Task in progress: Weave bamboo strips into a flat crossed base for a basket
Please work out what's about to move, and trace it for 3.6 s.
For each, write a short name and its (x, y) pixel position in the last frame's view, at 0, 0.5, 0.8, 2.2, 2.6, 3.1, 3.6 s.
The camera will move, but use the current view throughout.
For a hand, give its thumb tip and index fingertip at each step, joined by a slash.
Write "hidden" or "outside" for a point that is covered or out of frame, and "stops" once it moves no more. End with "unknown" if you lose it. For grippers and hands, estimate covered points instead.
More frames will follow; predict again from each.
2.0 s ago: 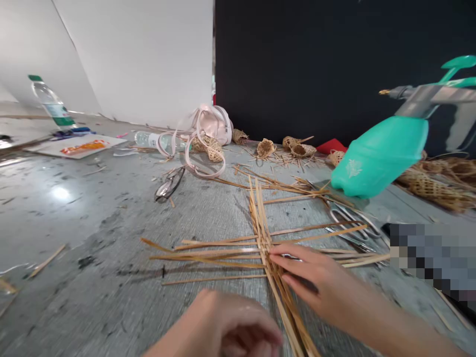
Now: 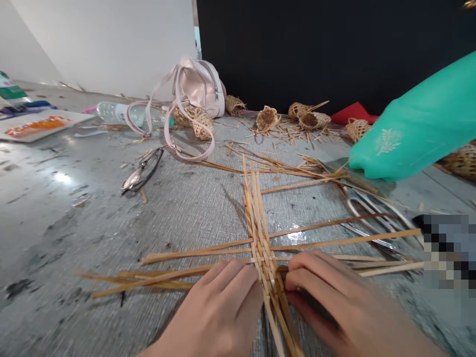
left hand: (263, 294)/(264, 313) (249, 293)/(263, 308) (235, 298)/(255, 308) (252, 290)/(263, 306) (251, 291)/(258, 317) (255, 290)/(260, 308) (257, 281)/(271, 300)
right hand: (304, 288)/(296, 302) (296, 290)/(286, 300) (296, 293)/(287, 303) (290, 285)/(275, 280) (292, 291)/(277, 298) (292, 283)/(280, 294) (306, 294)/(281, 303)

